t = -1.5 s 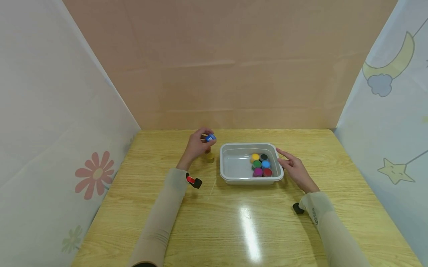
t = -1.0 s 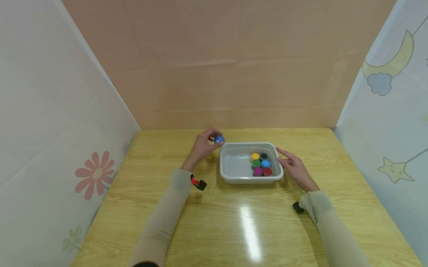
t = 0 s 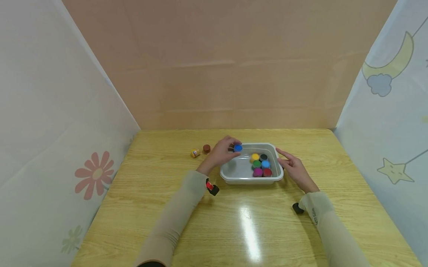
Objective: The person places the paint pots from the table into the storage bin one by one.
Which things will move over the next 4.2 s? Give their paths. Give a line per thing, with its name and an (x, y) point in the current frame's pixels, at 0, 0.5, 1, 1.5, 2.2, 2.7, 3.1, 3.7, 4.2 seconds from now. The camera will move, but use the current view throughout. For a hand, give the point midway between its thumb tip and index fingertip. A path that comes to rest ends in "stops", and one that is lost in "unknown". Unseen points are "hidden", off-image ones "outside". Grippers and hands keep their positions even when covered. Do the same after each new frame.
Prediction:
dark blue paint pot: (238, 148) (243, 151) (246, 154) (248, 155) stops
left hand: (244, 150) (249, 154) (251, 156) (254, 157) (254, 159) (254, 159) (254, 157) (240, 140) (209, 142)

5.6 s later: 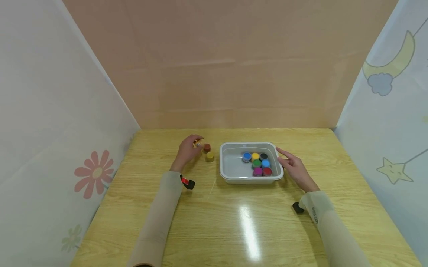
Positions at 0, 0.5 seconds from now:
orange-yellow paint pot: (198, 144) (207, 141)
left hand: (206, 142) (218, 140)

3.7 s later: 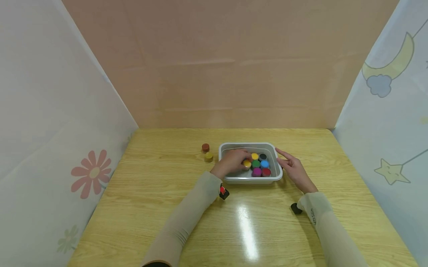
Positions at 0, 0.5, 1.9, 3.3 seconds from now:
left hand: (254, 167) (255, 167) (251, 159) (212, 145)

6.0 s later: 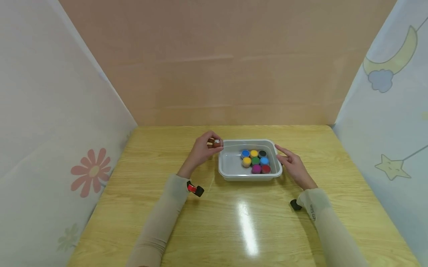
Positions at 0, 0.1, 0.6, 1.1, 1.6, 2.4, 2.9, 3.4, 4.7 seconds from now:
brown paint pot: (217, 143) (219, 144) (227, 149) (234, 154) (241, 158) (246, 160) (247, 164) (248, 168) (249, 169)
left hand: (225, 145) (227, 146) (237, 150) (244, 156) (250, 160) (255, 163) (255, 167) (255, 170) (255, 172)

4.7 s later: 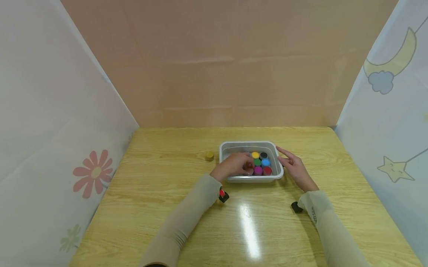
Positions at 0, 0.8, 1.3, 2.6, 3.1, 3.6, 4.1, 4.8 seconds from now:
ochre paint pot: (209, 156) (209, 156) (209, 156) (209, 156) (210, 155) (209, 152) (209, 147) (216, 146)
left hand: (256, 174) (256, 174) (257, 169) (216, 152) (217, 156) (216, 153) (218, 147) (225, 148)

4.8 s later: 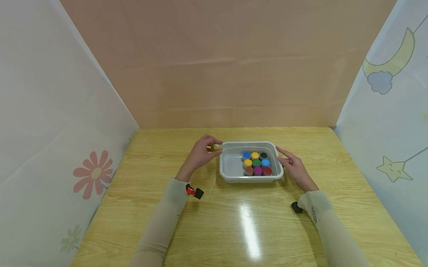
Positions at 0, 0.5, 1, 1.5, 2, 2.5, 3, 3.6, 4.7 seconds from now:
ochre paint pot: (216, 147) (222, 148) (228, 149) (233, 150) (235, 150) (238, 153) (238, 153) stops
left hand: (225, 149) (232, 149) (237, 151) (240, 150) (243, 151) (244, 154) stops

